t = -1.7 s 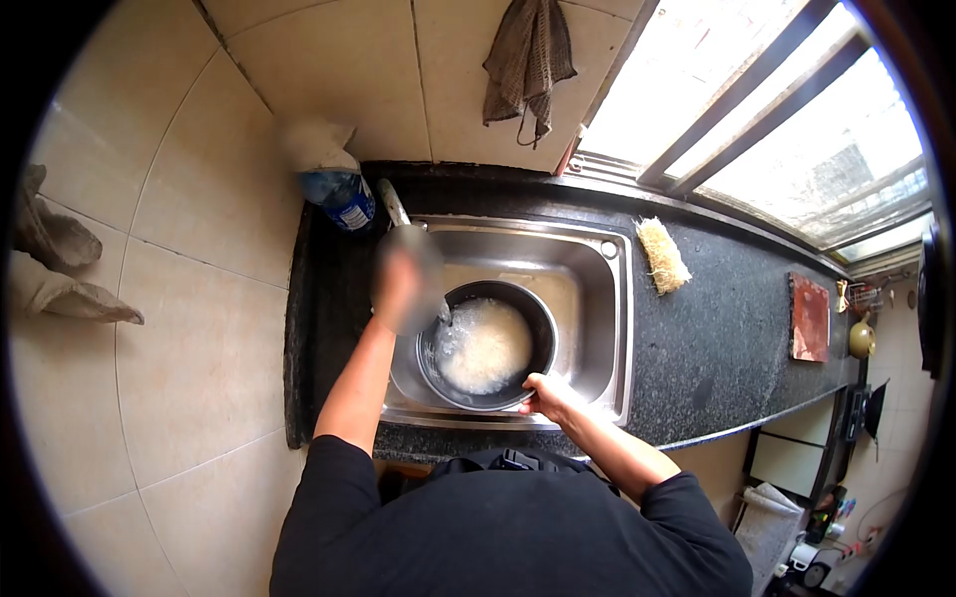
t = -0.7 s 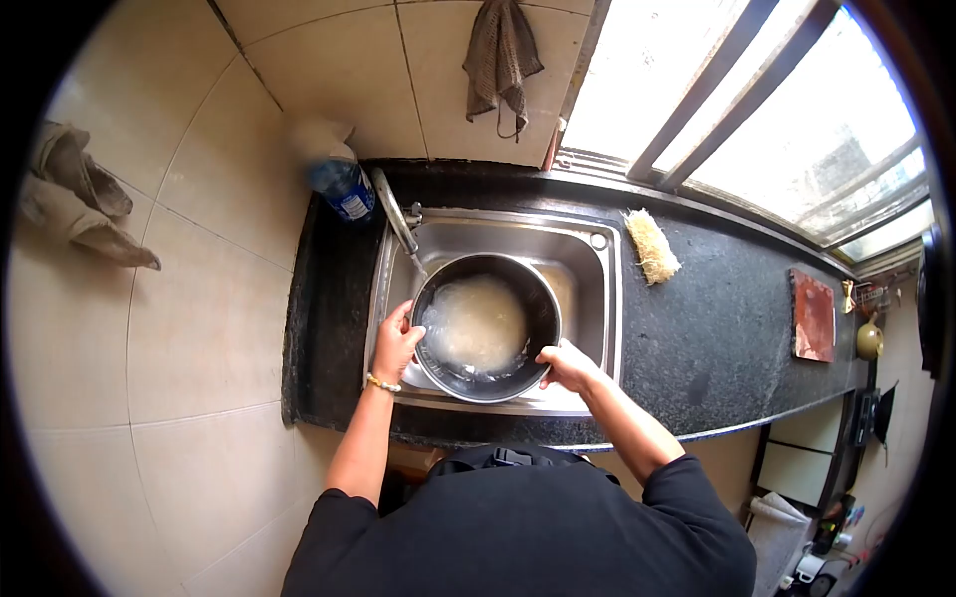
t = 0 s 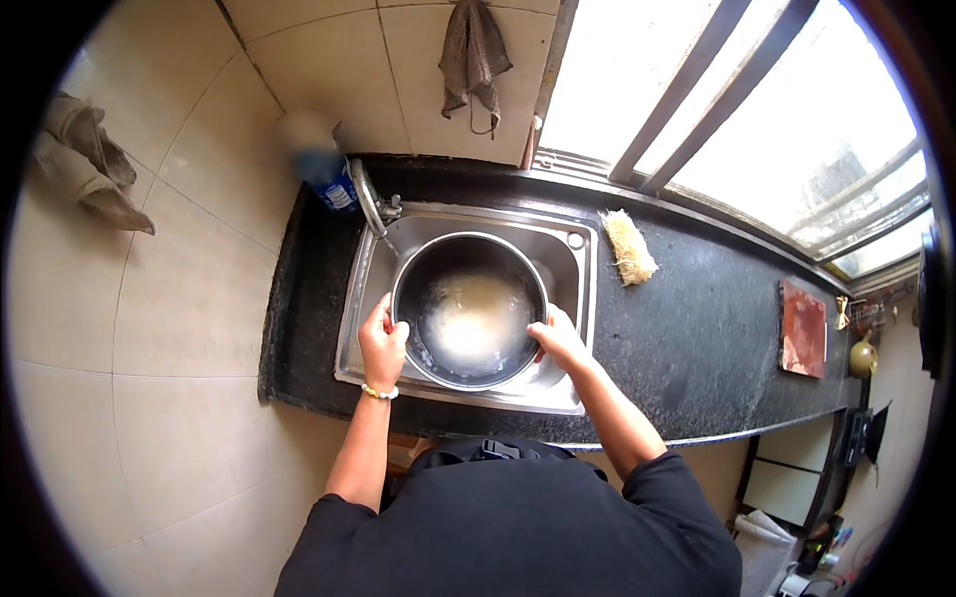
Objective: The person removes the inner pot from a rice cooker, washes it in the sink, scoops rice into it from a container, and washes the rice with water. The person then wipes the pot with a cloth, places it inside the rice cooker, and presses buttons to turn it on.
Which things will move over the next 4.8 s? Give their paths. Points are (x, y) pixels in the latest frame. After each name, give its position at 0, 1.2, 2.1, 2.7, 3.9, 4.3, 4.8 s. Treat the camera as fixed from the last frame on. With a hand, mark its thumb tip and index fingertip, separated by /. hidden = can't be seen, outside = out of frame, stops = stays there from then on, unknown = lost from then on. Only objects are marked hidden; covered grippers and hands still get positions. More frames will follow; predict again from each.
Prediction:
black rice cooker inner pot: (469, 310) (520, 324) (533, 342) (528, 340) (523, 336) stops
left hand: (403, 325)/(393, 295) (445, 320)/(449, 312) (476, 339)/(483, 331) (475, 340)/(482, 331) (477, 347)/(489, 342) stops
right hand: (533, 330)/(527, 320) (587, 323)/(589, 296) (588, 330)/(589, 297) (573, 323)/(566, 307) (554, 309)/(545, 296) (549, 310)/(540, 298) (541, 312)/(530, 297)

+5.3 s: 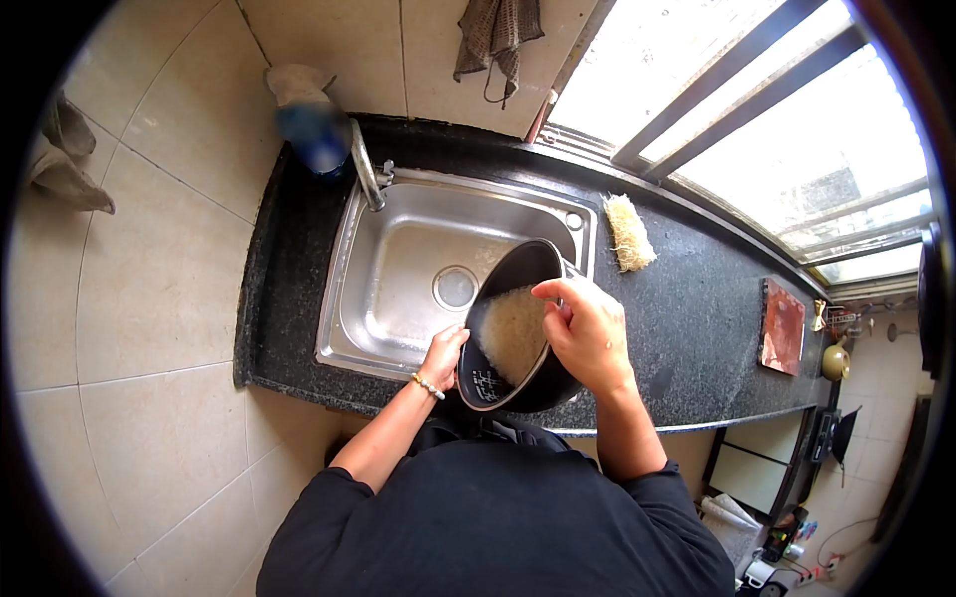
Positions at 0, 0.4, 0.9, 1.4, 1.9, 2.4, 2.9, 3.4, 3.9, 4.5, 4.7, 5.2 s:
black rice cooker inner pot: (521, 325) (519, 328) (487, 307) (434, 289) (430, 296) (423, 305) (410, 309) (428, 287) (447, 286) (425, 285) (419, 281) (419, 276)
left hand: (467, 332)/(480, 325) (465, 334)/(478, 326) (410, 296)/(417, 265) (386, 178)/(391, 154) (369, 212)/(381, 194) (373, 213)/(380, 196) (370, 211)/(378, 193) (379, 218)/(385, 218) (388, 212)/(394, 215) (363, 212)/(371, 210) (362, 212)/(370, 210) (369, 206)/(374, 207)
right hand: (556, 308)/(546, 294) (549, 312)/(540, 298) (554, 332)/(563, 311) (470, 343)/(461, 349) (466, 349)/(458, 357) (457, 358)/(448, 365) (447, 360)/(440, 366) (464, 337)/(460, 343) (486, 336)/(483, 337) (467, 334)/(464, 336) (463, 330)/(458, 329) (461, 323)/(456, 318)

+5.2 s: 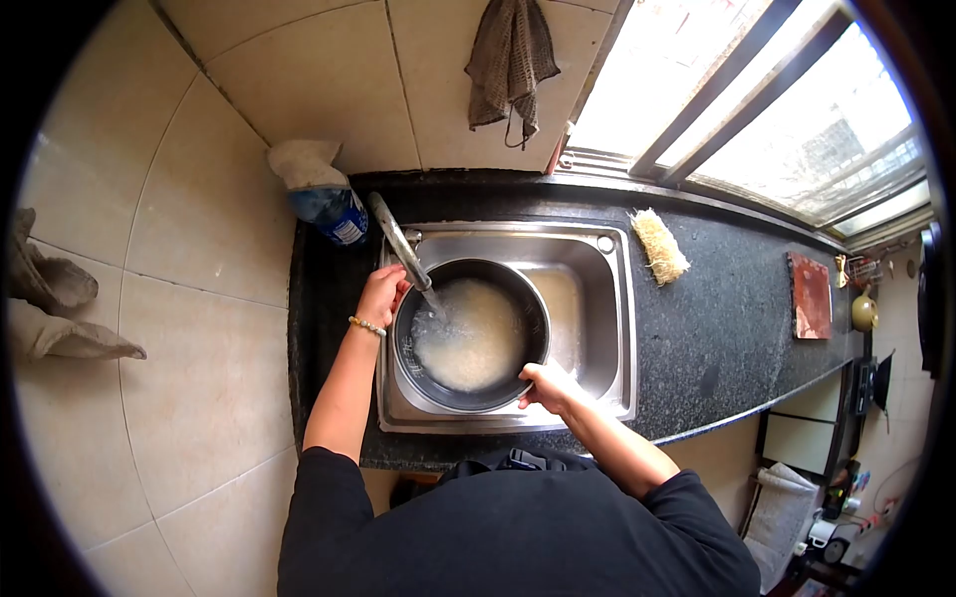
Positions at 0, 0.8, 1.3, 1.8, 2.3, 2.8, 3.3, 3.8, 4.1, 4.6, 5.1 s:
black rice cooker inner pot: (471, 334) (469, 332) (466, 330) (463, 332) (462, 331) (464, 333) (462, 318) (498, 329) (587, 372) (696, 377) (704, 375)
left hand: (403, 270)/(408, 270) (406, 272)/(414, 263) (407, 269)/(415, 263) (406, 268)/(415, 261) (407, 262)/(414, 255) (409, 264)/(416, 255) (410, 244)/(419, 232) (421, 276)/(428, 273) (534, 336)/(538, 331) (665, 362)/(660, 353) (516, 94)/(492, 75)
right hand: (521, 374)/(514, 369) (518, 371)/(511, 364) (515, 366)/(506, 371) (513, 369)/(508, 364) (509, 370)/(503, 369) (512, 372)/(505, 370) (508, 363)/(502, 363) (565, 356)/(555, 358) (651, 392)/(641, 390) (740, 385)/(732, 377) (755, 372)/(756, 357)

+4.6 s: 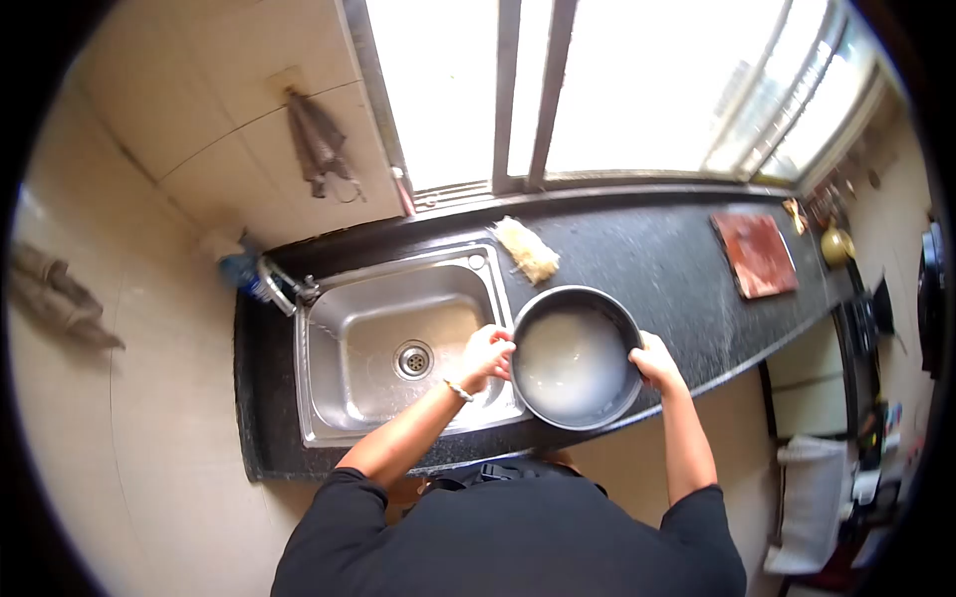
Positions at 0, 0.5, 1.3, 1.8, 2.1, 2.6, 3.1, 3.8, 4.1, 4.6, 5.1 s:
gray-brown striped cloth: (320, 142) (320, 142) (283, 131) (400, 370) (414, 415) (624, 454) (640, 358) (529, 330) (611, 294) (687, 370) (672, 370)
left hand: (513, 346)/(511, 339) (316, 166)/(302, 158) (260, 99)/(261, 89) (408, 392)/(407, 375) (418, 380)/(419, 389) (510, 388)/(508, 366) (552, 399)/(544, 379) (533, 365)/(535, 351) (540, 373)/(528, 362) (544, 391)/(545, 394) (511, 249)/(481, 232)
right hand: (636, 355)/(626, 349) (659, 338)/(657, 322) (574, 350)/(566, 332) (410, 360)/(398, 362) (421, 379)/(412, 388) (660, 435)/(635, 419) (651, 366)/(656, 344) (540, 315)/(525, 315) (613, 313)/(602, 314) (705, 357)/(694, 348) (665, 366)/(670, 346)

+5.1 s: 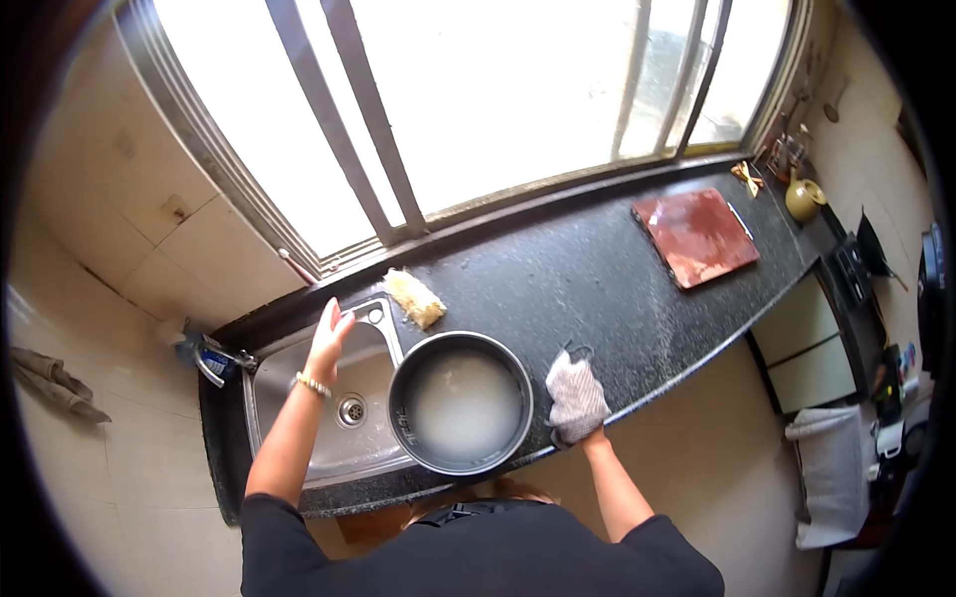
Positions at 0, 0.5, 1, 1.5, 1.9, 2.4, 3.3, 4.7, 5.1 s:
black rice cooker inner pot: (460, 403) (460, 403) (460, 403) (460, 403) (460, 403) (460, 403) (465, 405) (451, 386) (454, 423)
gray-brown striped cloth: (575, 397) (593, 386) (612, 373) (700, 323) (716, 312) (699, 327) (523, 462) hidden hidden
metal-framed sliding window panel: (493, 97) (502, 58) (575, 68) (679, 81) (703, 94) (701, 104) stops
left hand: (350, 314)/(336, 299) (371, 118)/(316, 129) (451, 92)/(410, 91) (579, 74)/(549, 62) (623, 76)/(602, 62) (604, 113)/(592, 98) (420, 433)/(426, 435) (410, 457)/(421, 454) (379, 407)/(360, 360)
right hand: (561, 396)/(563, 373) (582, 385)/(595, 361) (584, 379)/(604, 355) (638, 362)/(658, 328) (657, 348)/(674, 320) (650, 356)/(669, 327) (511, 466)/(508, 441) (447, 397)/(436, 374) (452, 424)/(441, 402)

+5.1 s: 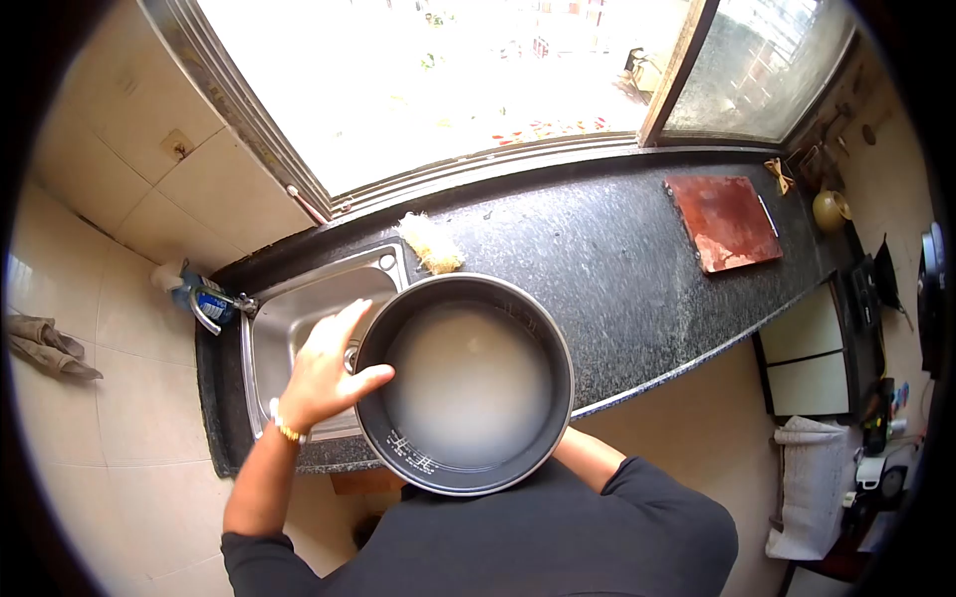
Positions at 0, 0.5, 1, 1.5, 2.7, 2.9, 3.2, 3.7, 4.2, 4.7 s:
black rice cooker inner pot: (463, 384) (476, 394) (473, 376) (477, 338) (395, 360) (362, 385) (326, 417) (381, 436) (671, 480) (832, 465)
gray-brown striped cloth: hidden hidden (528, 340) (544, 339) (568, 372) (512, 346) (432, 375) (555, 295) stops
left hand: (394, 372)/(375, 317) (437, 310)/(426, 300) (372, 408)/(388, 396) (382, 398)/(389, 398) (348, 419)/(350, 422) (331, 445)/(333, 444) (311, 476)/(314, 474) (346, 474)/(347, 469) (535, 460)/(544, 452) (788, 423)/(794, 412)
right hand: (465, 387)/(455, 362) (497, 414)/(492, 388) (494, 341)/(492, 315) (510, 366)/(516, 336) (544, 378)/(551, 362) (493, 345)/(511, 324) (415, 372)/(413, 369) (466, 408)/(466, 401) (665, 474)/(674, 473) (802, 482)/(804, 489)

